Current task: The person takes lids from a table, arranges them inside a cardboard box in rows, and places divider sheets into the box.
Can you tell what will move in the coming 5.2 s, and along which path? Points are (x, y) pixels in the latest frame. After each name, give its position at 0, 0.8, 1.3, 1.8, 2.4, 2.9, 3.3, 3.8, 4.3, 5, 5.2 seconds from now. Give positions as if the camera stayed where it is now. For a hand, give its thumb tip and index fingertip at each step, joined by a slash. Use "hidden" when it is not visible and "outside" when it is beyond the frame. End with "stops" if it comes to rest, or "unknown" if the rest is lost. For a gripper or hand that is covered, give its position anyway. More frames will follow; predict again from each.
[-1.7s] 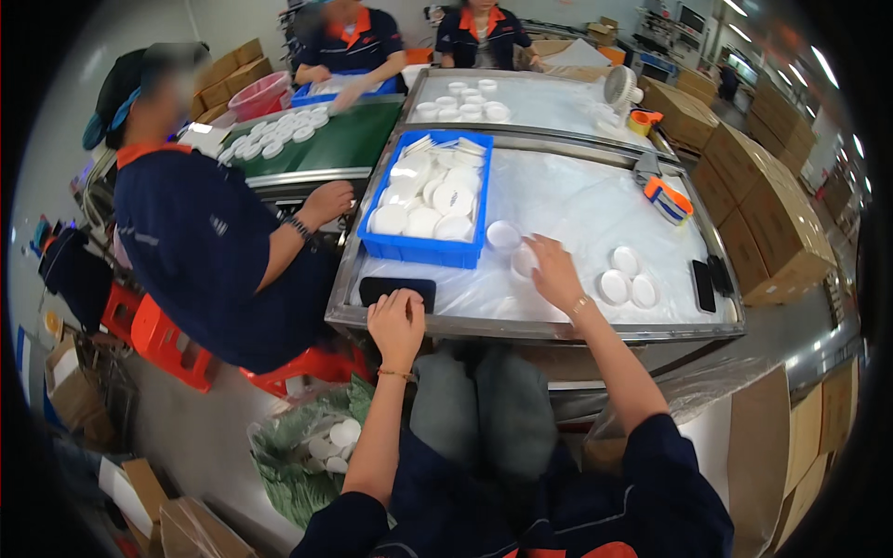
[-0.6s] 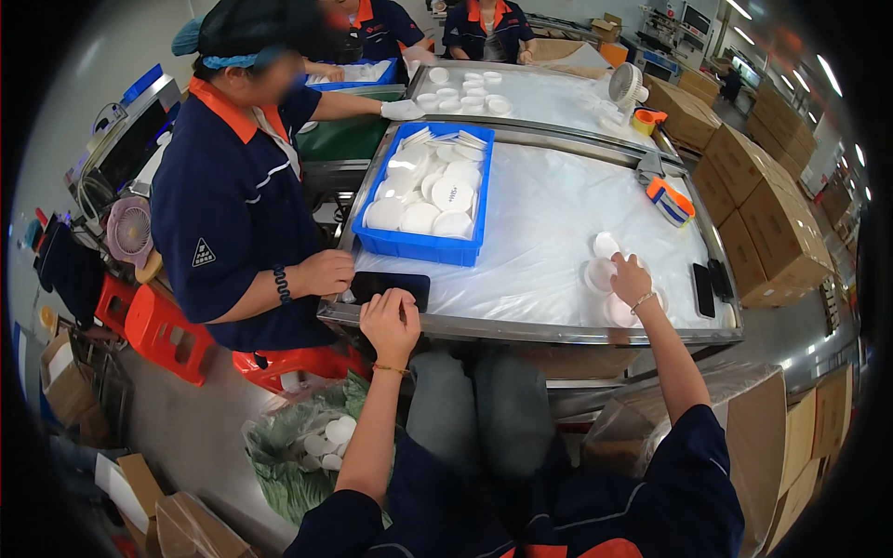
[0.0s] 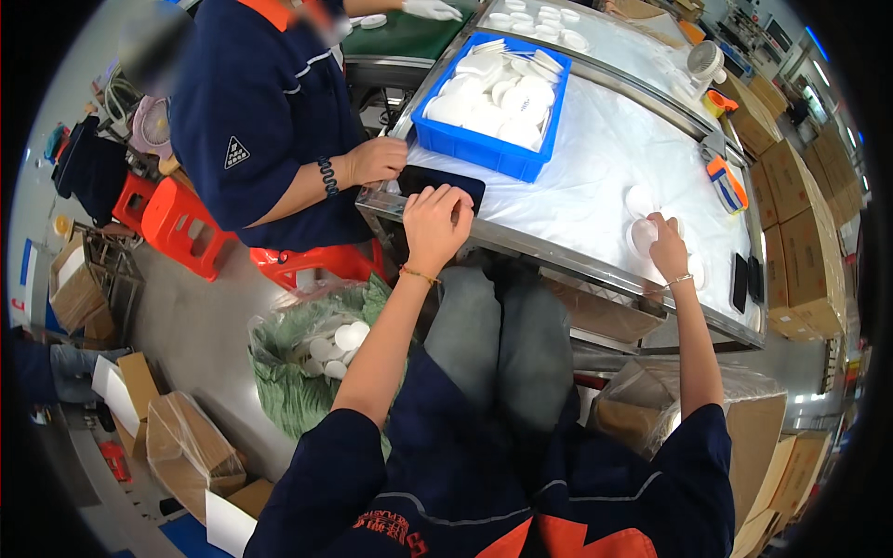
bunch of four white lids: (649, 234) (685, 219) (727, 269) (721, 230) (678, 335) (682, 339) (681, 332) (686, 340) (688, 340) (757, 426) (714, 461)
left hand: (465, 201)/(464, 207) (459, 203)/(460, 204) (447, 189)/(449, 189) (448, 194)/(452, 195) (452, 206)/(453, 204) (451, 207)/(456, 209) (452, 206)/(456, 207) (450, 207)/(457, 208) (449, 208)/(455, 207) (437, 201)/(445, 199) (444, 195)/(450, 196)
right hand: (661, 241)/(652, 219) (685, 222)/(685, 193) (717, 269)/(732, 239) (714, 247)/(733, 212) (698, 369)/(694, 315) (704, 348)/(696, 294) (710, 346)/(702, 294) (712, 361)/(707, 306) (702, 403)/(702, 350) (748, 455)/(759, 427) (703, 468)/(721, 459)

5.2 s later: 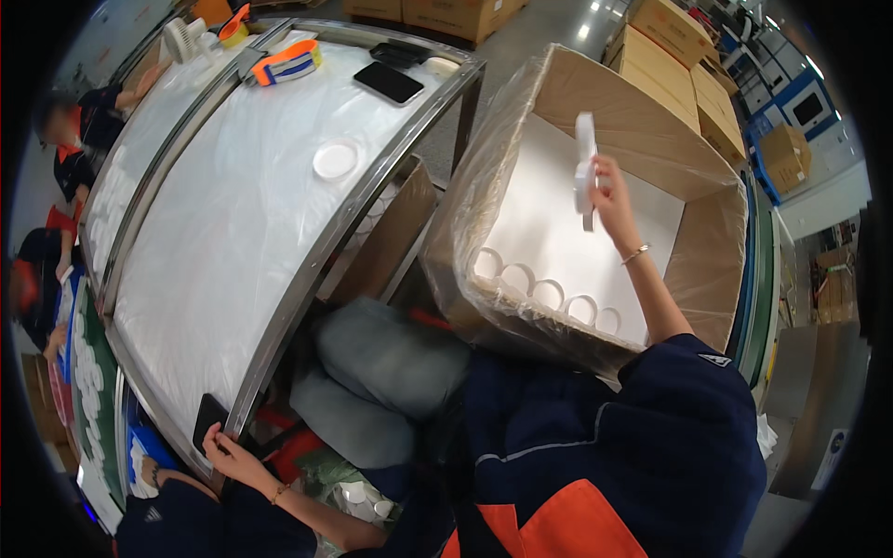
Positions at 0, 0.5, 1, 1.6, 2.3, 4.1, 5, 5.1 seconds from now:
bunch of four white lids: (586, 172) (530, 239) (557, 256) (547, 249) hidden hidden hidden hidden
left hand: (214, 433)/(216, 425) (212, 441)/(214, 433) (215, 439)/(216, 432) (231, 435)/(229, 428) (227, 435)/(226, 431) (245, 396)/(245, 391) stops
right hand: (589, 189)/(588, 160) (533, 246)/(526, 227) (586, 249)/(591, 249) (540, 244)/(531, 225) (493, 209)/(477, 200) (498, 255)/(487, 247) (441, 218)/(427, 194) (435, 223)/(424, 200)

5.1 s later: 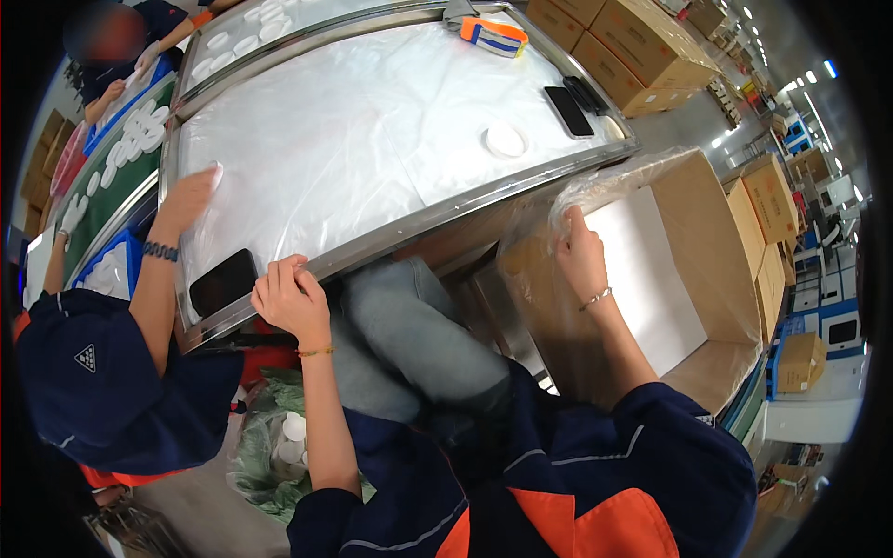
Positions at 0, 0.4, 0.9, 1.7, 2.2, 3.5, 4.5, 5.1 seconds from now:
bunch of three white lids: hidden hidden hidden (510, 139) (510, 139) (379, 162) (349, 172) (441, 132)
left hand: (294, 268)/(300, 261) (297, 266)/(302, 261) (296, 269)/(299, 262) (300, 271)/(305, 266) (298, 267)/(300, 259) (372, 180)/(355, 165) (313, 161)/(311, 166) (294, 166)/(305, 173)
right hand: (563, 239)/(567, 216) (555, 241)/(565, 221) (543, 236)/(558, 211) (547, 240)/(561, 214) (555, 246)/(561, 211) (384, 169)/(379, 140) (365, 182)/(343, 152) (455, 123)/(428, 102)

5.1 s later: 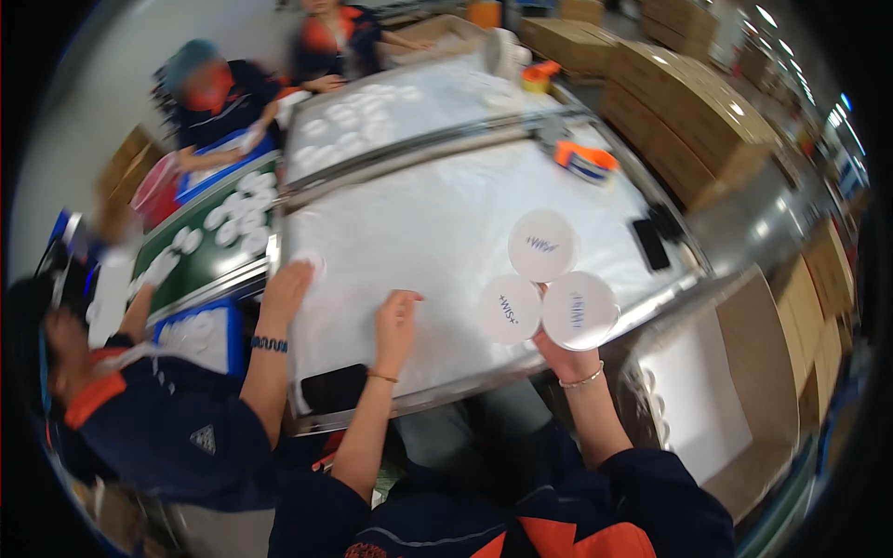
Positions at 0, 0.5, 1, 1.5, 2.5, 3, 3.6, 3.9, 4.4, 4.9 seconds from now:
bunch of three white lids: (544, 287) (617, 331) (645, 321) (735, 336) (677, 474) (684, 475) (660, 491) (663, 488) (673, 474) (673, 474)
white round lid: (310, 266) (337, 285) (425, 296) (452, 312) (445, 312) (445, 309) (448, 313) (452, 312) (479, 316) (652, 407)
left hand: (413, 296)/(421, 301) (369, 296)/(356, 277) (425, 318)/(425, 303) (443, 327)/(442, 319) (430, 320)/(426, 316) (429, 318)/(425, 313) (432, 320)/(429, 313) (435, 319)/(431, 313) (457, 329)/(454, 323) (563, 396)/(574, 400)
right hand: (562, 303)/(540, 274) (648, 346)/(604, 306) (664, 336)/(633, 301) (726, 349)/(732, 333) (673, 482)/(680, 474) (679, 483)/(679, 475) (657, 494)/(657, 488) (665, 469)/(667, 461) (666, 412)/(673, 400) (639, 395)/(586, 374)

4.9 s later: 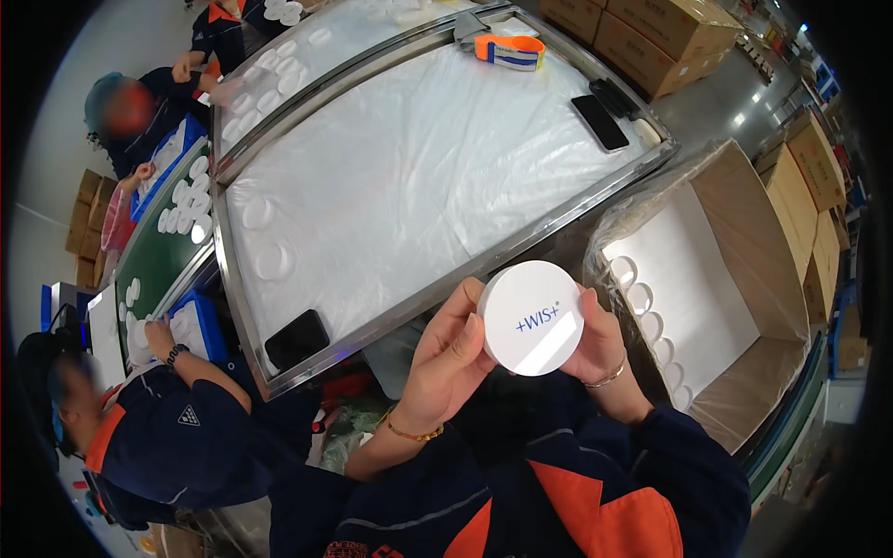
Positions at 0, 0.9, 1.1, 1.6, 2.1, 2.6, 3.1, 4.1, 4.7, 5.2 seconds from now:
white round lid: (532, 318) (692, 214) (657, 239) hidden hidden hidden hidden hidden hidden hidden
white round lid: (272, 259) (293, 261) (309, 268) (361, 263) (360, 269) (459, 309) (525, 275) (626, 238) (646, 273) (674, 271)
bunch of three white lids: hidden hidden hidden (263, 216) (263, 216) (263, 216) (263, 216) (271, 211) (347, 212) (414, 231)
left hand: (472, 307)/(495, 309) (307, 266)/(288, 249) (320, 275)/(302, 254) (388, 269)/(381, 268) (396, 255)/(392, 259) (417, 311)/(442, 283) (322, 272)/(316, 256) (268, 219)/(262, 201) (339, 224)/(341, 211) (402, 275)/(406, 248)
right hand: (590, 294)/(520, 274) (682, 220)/(687, 224) (650, 243)/(658, 240) (624, 247)/(621, 242) (648, 208)/(647, 190) (528, 272)/(485, 260) (595, 270)/(533, 240) (670, 255)/(642, 216) (632, 276)/(632, 274) (596, 230)/(601, 212)

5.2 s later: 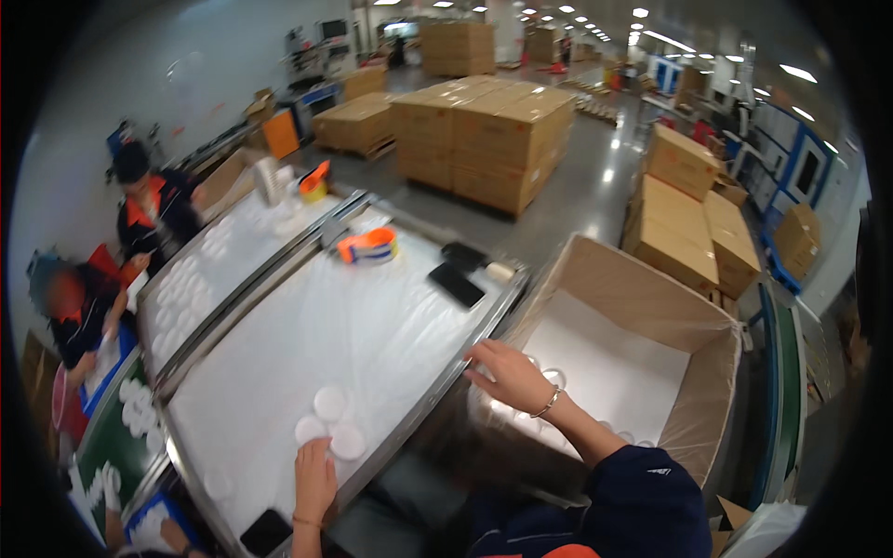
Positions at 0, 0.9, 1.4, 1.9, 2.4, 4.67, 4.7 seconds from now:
bunch of three white lids: (329, 425) (339, 413) (342, 410) (322, 418) (446, 398) (607, 406) (606, 406)
pair of white lids: (218, 484) (218, 484) (218, 484) (232, 430) (294, 435) (412, 439) (412, 439)
left hand: (333, 461)/(329, 439) (336, 442)/(329, 427) (296, 441)/(280, 427) (259, 424)/(245, 414) (311, 452)/(307, 444) (374, 452)/(400, 426) (374, 451)/(401, 425)
right hand: (471, 381)/(471, 365) (357, 399)/(337, 384) (355, 403)/(332, 398) (337, 413)/(327, 410) (491, 397)/(445, 387) (606, 409)/(613, 411) (602, 403)/(609, 401)

